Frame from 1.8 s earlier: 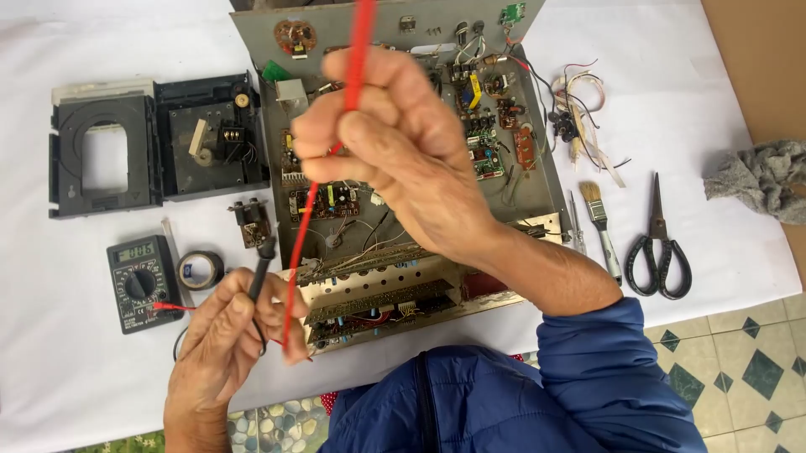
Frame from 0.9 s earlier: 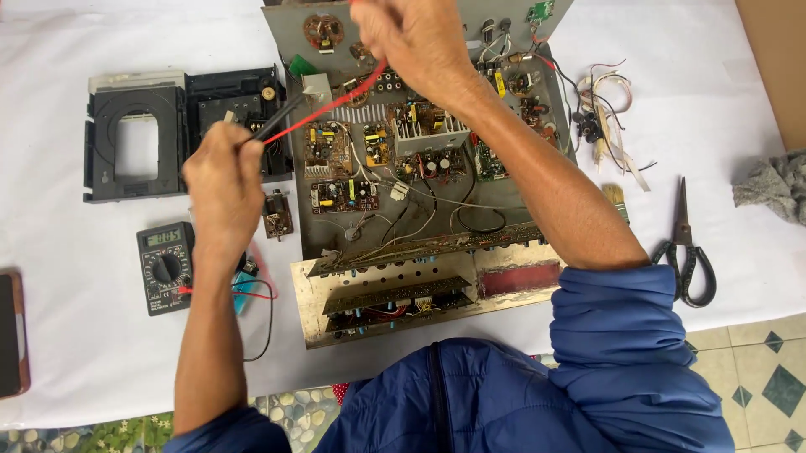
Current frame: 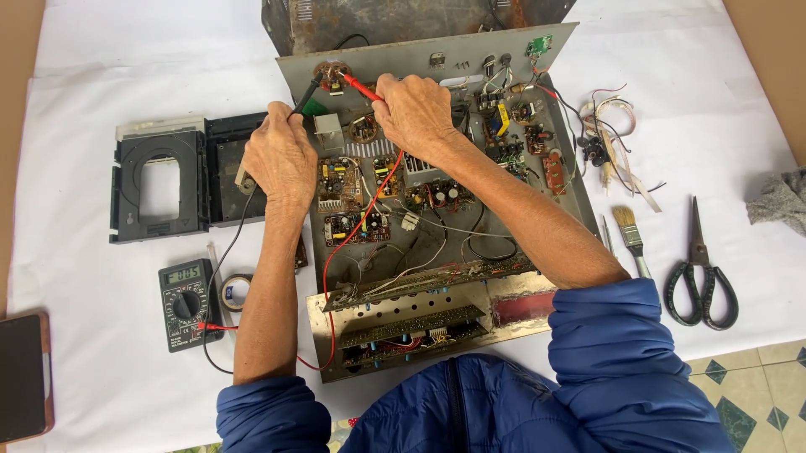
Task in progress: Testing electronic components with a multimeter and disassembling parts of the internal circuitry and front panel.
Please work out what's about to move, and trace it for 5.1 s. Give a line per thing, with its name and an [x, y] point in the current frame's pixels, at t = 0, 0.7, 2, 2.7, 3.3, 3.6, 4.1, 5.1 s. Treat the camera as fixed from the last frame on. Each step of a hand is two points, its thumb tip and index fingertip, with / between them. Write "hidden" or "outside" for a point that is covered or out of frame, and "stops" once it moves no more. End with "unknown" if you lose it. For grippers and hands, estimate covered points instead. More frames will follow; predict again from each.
red multimeter probe: [368, 93] [366, 92] [364, 98] [363, 97] [363, 98] [366, 98] [367, 98] [389, 63]
black multimeter probe: [305, 99] [309, 100] [311, 110] [313, 110] [313, 111] [314, 110] [316, 109] [338, 149]
left hand: [292, 116]/[287, 125] [295, 116]/[292, 127] [305, 130]/[296, 130] [306, 131]/[298, 130] [306, 131]/[295, 122] [307, 131]/[295, 123] [308, 131]/[296, 123] [311, 177]/[318, 188]

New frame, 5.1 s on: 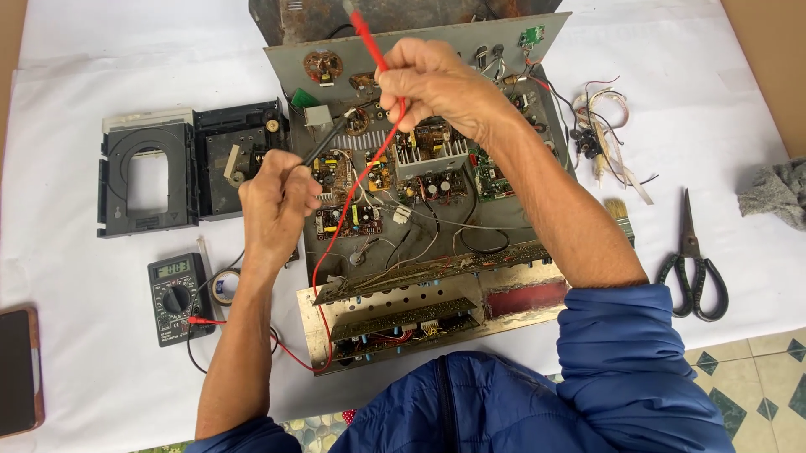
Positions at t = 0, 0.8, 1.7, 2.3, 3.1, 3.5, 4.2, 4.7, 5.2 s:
red multimeter probe: [375, 53] [472, 39] [512, 83] [493, 99] [498, 111] [512, 96] [514, 87] [503, 93] [507, 99]
black multimeter probe: [325, 141] [265, 166] [378, 171] [368, 168] [354, 161] stops
left hand: [298, 169]/[305, 181] [260, 208]/[264, 213] [352, 186]/[351, 190] [346, 180]/[343, 188] [330, 172]/[331, 177] stops
right hand: [379, 83]/[382, 83] [495, 5]/[474, 10] [517, 99]/[517, 112] [504, 110]/[502, 119] [508, 120]/[504, 121] [523, 108]/[520, 114] [526, 96]/[524, 108] [518, 98]/[513, 105] [526, 105]/[516, 110]

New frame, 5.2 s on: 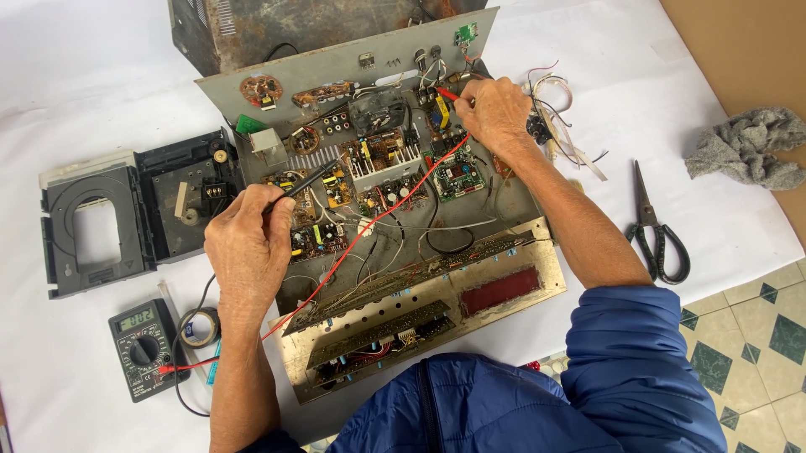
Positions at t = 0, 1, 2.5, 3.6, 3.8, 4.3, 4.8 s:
red multimeter probe: [452, 97] [474, 67] [471, 74] [462, 79] [410, 95] [312, 157] [273, 184]
black multimeter probe: [306, 181] [284, 177] [290, 177] [272, 167] [248, 171] [287, 177] [222, 174]
left hand: [283, 198]/[282, 207] [260, 193]/[259, 197] [265, 195]/[264, 197] [249, 191]/[247, 194] [231, 210]/[241, 208] [271, 210]/[280, 214] [220, 220]/[213, 249]
right hand: [471, 100]/[463, 107] [480, 85]/[472, 94] [475, 89]/[471, 101] [461, 100]/[462, 111] [397, 138]/[395, 138] [291, 198]/[292, 189] [373, 149]/[370, 125]

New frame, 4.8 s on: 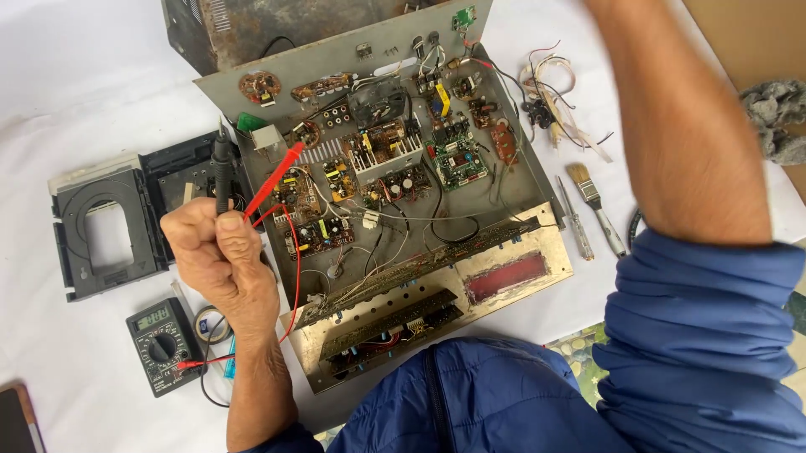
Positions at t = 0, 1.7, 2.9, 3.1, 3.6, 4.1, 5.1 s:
red multimeter probe: [273, 180] [311, 193] [313, 136] [333, 94] [323, 121] [351, 136] [358, 132]
black multimeter probe: [223, 172] [287, 190] [262, 182] [274, 174] [267, 175] [305, 194] [311, 187]
left hand: [224, 218]/[218, 246] [266, 216]/[270, 218] [240, 206]/[241, 205] [246, 201]/[247, 204] [243, 201]/[246, 201] [284, 202]/[284, 201] [288, 199]/[290, 192]

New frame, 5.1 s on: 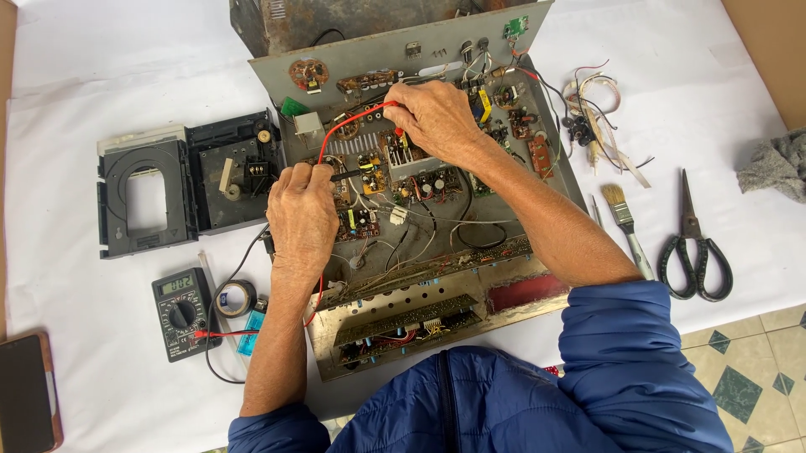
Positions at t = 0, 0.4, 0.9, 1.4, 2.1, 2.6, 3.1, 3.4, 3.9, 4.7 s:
red multimeter probe: [398, 127] [392, 138] [391, 141] [375, 148] [369, 156] [370, 155] [376, 158] [378, 160] [381, 145] [406, 168]
black multimeter probe: [345, 175] [347, 176] [348, 177] [332, 170] [342, 172] [344, 171] [357, 184] [356, 186] [356, 179] [367, 196]
left hand: [322, 184]/[325, 177] [332, 183]/[329, 175] [332, 184]/[330, 176] [315, 181]/[316, 171] [327, 179]/[328, 171] [326, 181]/[329, 173] [339, 189]/[344, 185] [341, 191]/[341, 188] [338, 185]/[338, 182] [352, 200]/[355, 194]
right hand: [388, 106]/[390, 108] [381, 120]/[385, 123] [382, 123]/[388, 128] [366, 132]/[372, 137] [362, 143]/[363, 143] [364, 140]/[365, 142] [367, 139]/[373, 144] [369, 142]/[378, 151] [374, 128]/[380, 136] [392, 154]/[400, 159]

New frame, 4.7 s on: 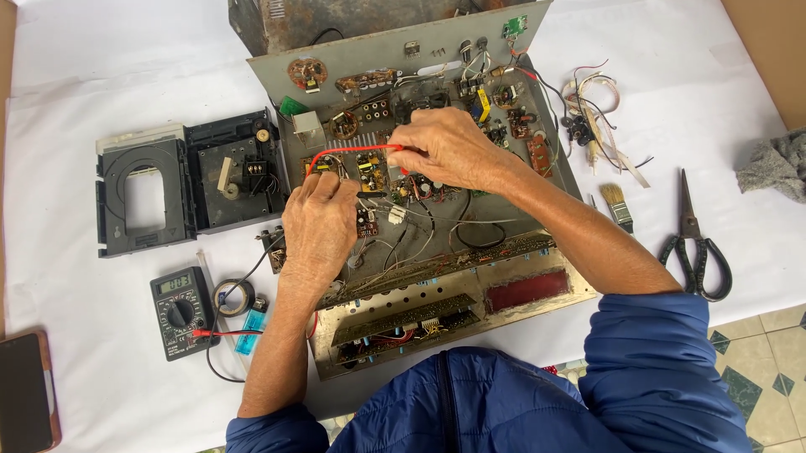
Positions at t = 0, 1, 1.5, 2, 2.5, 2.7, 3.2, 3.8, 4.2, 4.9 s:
red multimeter probe: [404, 167] [397, 174] [383, 181] [381, 184] [389, 169] [388, 185] [399, 203] [420, 162] [383, 184] [376, 185]
right hand: [390, 153]/[398, 158] [386, 164]/[396, 168] [383, 177]/[379, 174] [383, 176]/[377, 176] [381, 158]/[382, 161] [378, 162]/[380, 168] [391, 169]/[387, 177] [408, 152]/[408, 148] [382, 176]/[379, 177] [376, 178]/[378, 180]

